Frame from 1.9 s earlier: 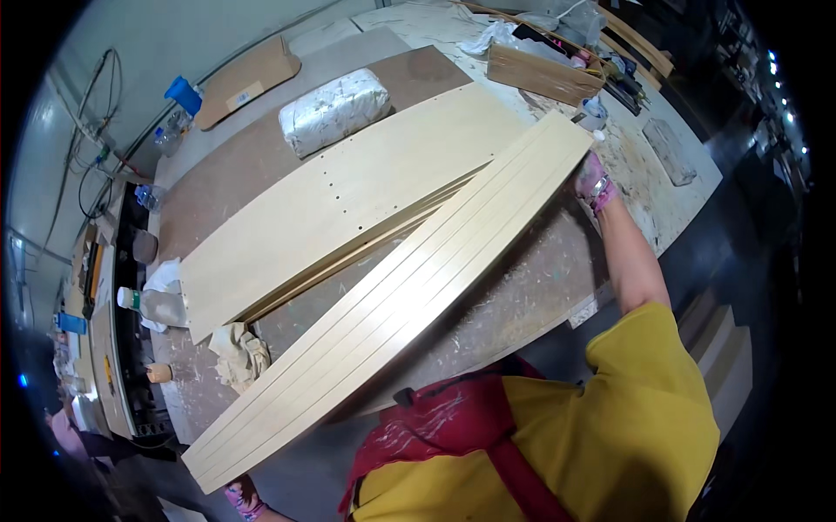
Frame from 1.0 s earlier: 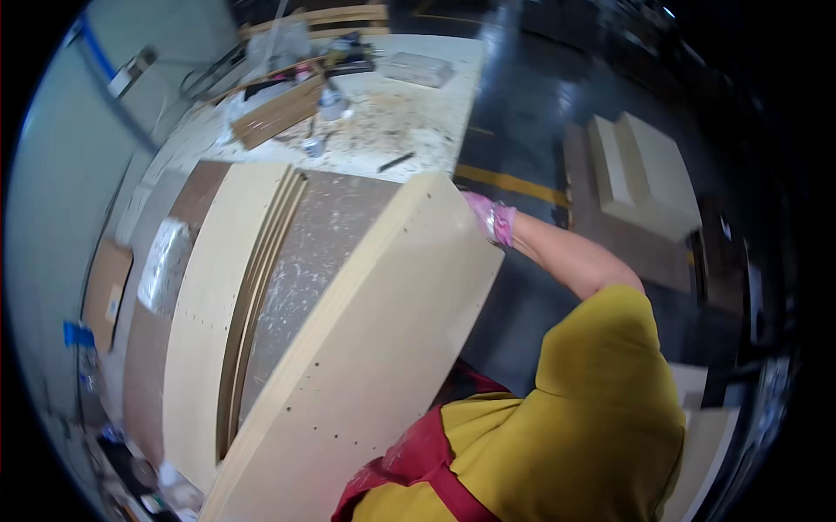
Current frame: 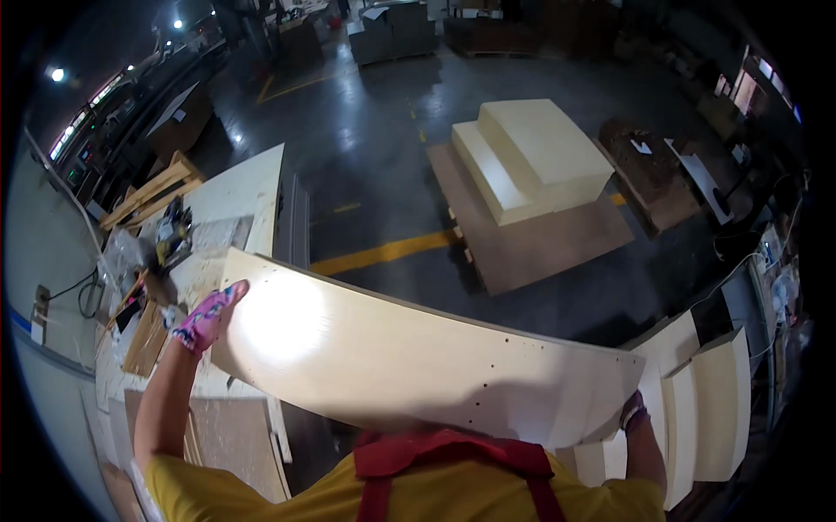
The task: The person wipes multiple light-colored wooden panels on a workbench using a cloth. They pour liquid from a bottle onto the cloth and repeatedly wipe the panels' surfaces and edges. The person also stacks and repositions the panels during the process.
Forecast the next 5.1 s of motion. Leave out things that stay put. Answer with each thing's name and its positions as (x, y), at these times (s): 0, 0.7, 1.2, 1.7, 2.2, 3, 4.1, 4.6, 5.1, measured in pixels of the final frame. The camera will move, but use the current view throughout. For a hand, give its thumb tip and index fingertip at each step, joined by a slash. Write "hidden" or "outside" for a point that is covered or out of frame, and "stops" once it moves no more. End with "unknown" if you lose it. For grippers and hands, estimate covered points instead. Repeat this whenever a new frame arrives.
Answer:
bundle of light wooden panels: (425, 368) (445, 163) (437, 139) (432, 122) (446, 135) (478, 166) (485, 162) stops
left hand: (239, 287)/(247, 295) (399, 85)/(397, 106) (372, 73)/(371, 89) (403, 67)/(402, 77) (430, 92)/(426, 101) (458, 120)/(458, 124) (446, 120)/(449, 127) (451, 120)/(460, 120) (466, 116)/(462, 121)

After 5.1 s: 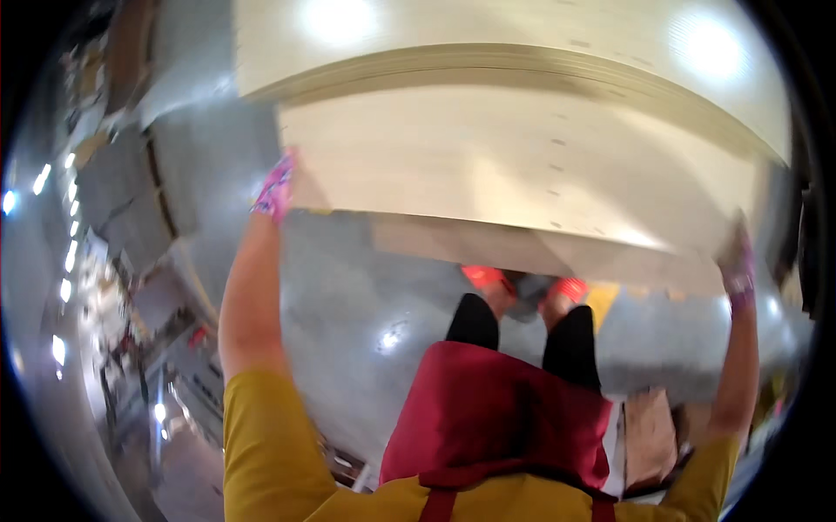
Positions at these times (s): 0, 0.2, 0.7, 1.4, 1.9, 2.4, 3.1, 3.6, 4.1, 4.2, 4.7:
bundle of light wooden panels: (509, 159) (560, 163) (560, 163) (560, 163) hidden hidden hidden hidden hidden hidden hidden
left hand: (283, 156)/(294, 157) (337, 197)/(315, 170) (424, 340)/(433, 314) (700, 409)/(701, 388) unknown
right hand: (740, 226)/(733, 207) (714, 256)/(736, 239) (551, 475)/(551, 465) (657, 499)/(660, 484) outside outside outside outside outside outside outside

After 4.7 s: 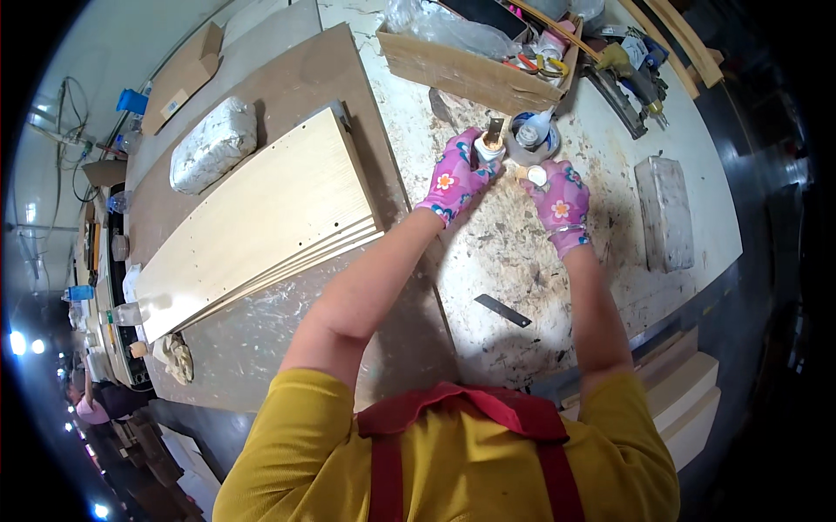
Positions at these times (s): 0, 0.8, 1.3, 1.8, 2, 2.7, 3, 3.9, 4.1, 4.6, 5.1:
stained cream wiping cloth: (174, 358) (174, 358) (174, 358) (174, 358) (174, 358) (174, 358) (174, 358) (175, 349) (191, 338) (243, 305) (215, 247)
clear plastic bottle with white cap: (127, 315) (127, 315) (127, 315) (127, 315) (127, 315) (127, 315) (127, 315) (127, 315) (127, 315) (124, 317) (106, 296)
small round white lid: (537, 175) (496, 203) (527, 142) (520, 147) (525, 143) (489, 142) (494, 140) (503, 133) stops
small metal putty applicator: (494, 130) (494, 130) (494, 136) (488, 137) (482, 118) (470, 104) hidden hidden hidden hidden hidden
left hand: (494, 165)/(475, 129) (489, 211)/(494, 202) (495, 124)/(493, 110) (494, 113)/(486, 109) (477, 99)/(471, 95) (474, 120)/(470, 118) (472, 144)/(463, 130) (177, 356)/(159, 354) (191, 353)/(184, 342) (102, 321)/(88, 312) (77, 289)/(76, 281)
right hand: (526, 185)/(545, 168) (496, 223)/(506, 185) (521, 159)/(532, 129) (518, 160)/(528, 136) (521, 154)/(533, 129) (489, 156)/(500, 130) (498, 157)/(511, 121) (370, 337)/(366, 310) (279, 362)/(271, 340) (227, 313)/(244, 286) (215, 275)/(222, 253)

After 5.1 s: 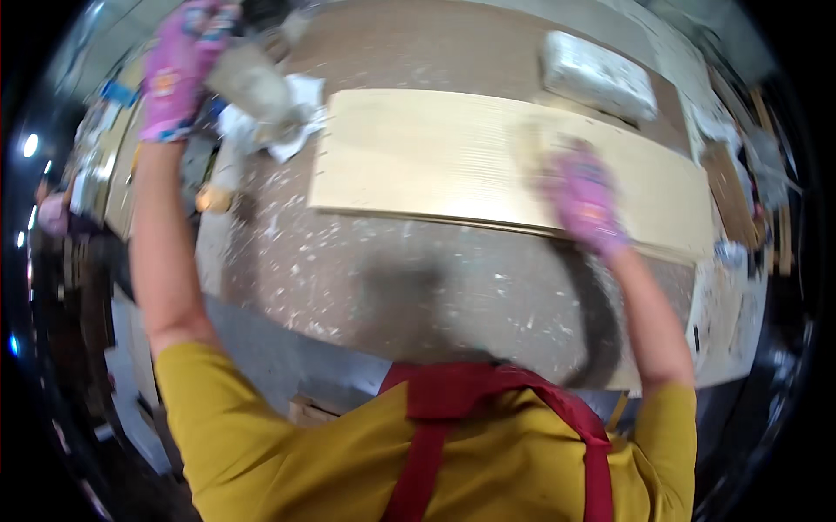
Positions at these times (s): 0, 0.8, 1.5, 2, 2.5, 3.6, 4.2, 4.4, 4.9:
stained cream wiping cloth: (549, 159) (523, 165) (487, 106) (546, 198) (630, 218) (682, 220) (362, 111) (301, 123) (321, 108)
clear plastic bottle with white cap: (251, 81) (448, 45) (454, 35) stops
left hand: (230, 13)/(228, 5) (472, 7)/outside (336, 141)/(313, 113) (317, 139)/(306, 114) (305, 135)/(296, 109) (658, 187)/(670, 160) (345, 122)/(343, 114) (290, 123)/(284, 119) (327, 94)/(313, 105)
right hand: (543, 189)/(547, 170) (492, 184)/(492, 148) (508, 138)/(511, 109) (537, 195)/(534, 164) (604, 209)/(605, 186) (672, 201)/(679, 180) (673, 202)/(678, 180) (673, 204)/(679, 183) (590, 118)/(598, 111)

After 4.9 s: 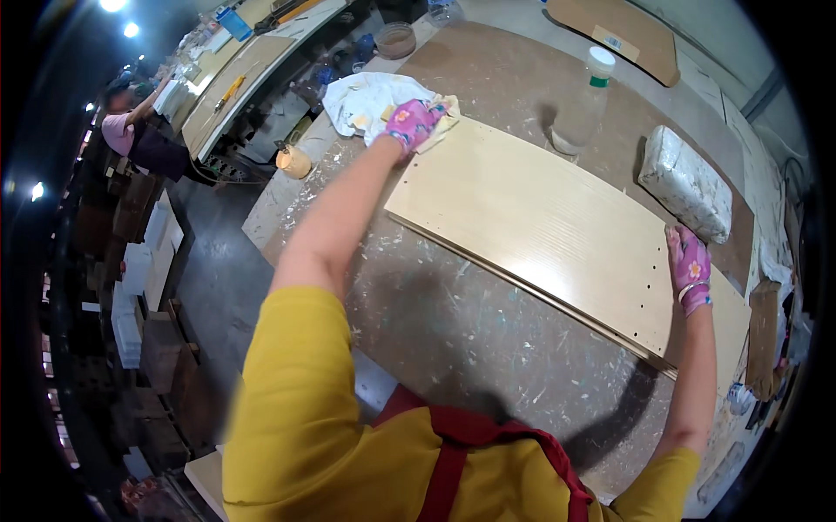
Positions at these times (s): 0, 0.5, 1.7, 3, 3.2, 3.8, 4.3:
stained cream wiping cloth: (436, 121) (612, 246) (578, 52) (612, 371) (616, 385) (624, 405) (615, 404)
clear plastic bottle with white cap: (583, 104) (583, 104) hidden (572, 347) (585, 367) (607, 418) (587, 408)
left hand: (445, 110)/(428, 114) (599, 262)/(610, 188) (561, 145)/(551, 115) (530, 349)/(597, 343) (550, 360)/(618, 358) (587, 403)/(645, 406) (569, 397)/(626, 400)
right hand: (671, 232)/(680, 227) (636, 248)/(622, 225) (588, 61)/(583, 33) (630, 375)/(622, 353) (636, 388)/(628, 366) (644, 406)/(639, 389) (636, 404)/(623, 379)

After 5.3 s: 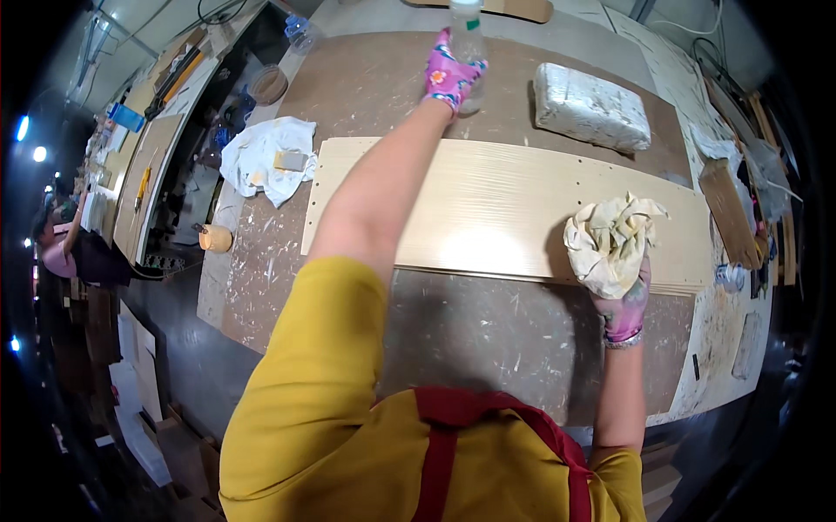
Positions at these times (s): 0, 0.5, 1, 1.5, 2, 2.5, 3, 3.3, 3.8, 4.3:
stained cream wiping cloth: (611, 243) (482, 102) (327, 185) (320, 139) (319, 171) (325, 139) (311, 174) (315, 169) (329, 161) (581, 152)
clear plastic bottle with white cap: (466, 55) (464, 72) stops
left hand: (486, 67)/(446, 31) (479, 239)/(481, 189) (473, 237)/(471, 198) (472, 235)/(466, 197) (475, 245)/(473, 200) (470, 240)/(468, 198) (469, 241)/(464, 203) (466, 234)/(460, 196) (367, 231)/(363, 203) (356, 218)/(351, 178)
right hand: (642, 242)/(619, 215) (492, 117)/(483, 93) (337, 174)/(326, 159) (335, 149)/(332, 136) (338, 162)/(329, 150) (339, 140)/(338, 133) (331, 174)/(320, 160) (334, 174)/(323, 156) (350, 163)/(345, 142) (566, 161)/(569, 153)

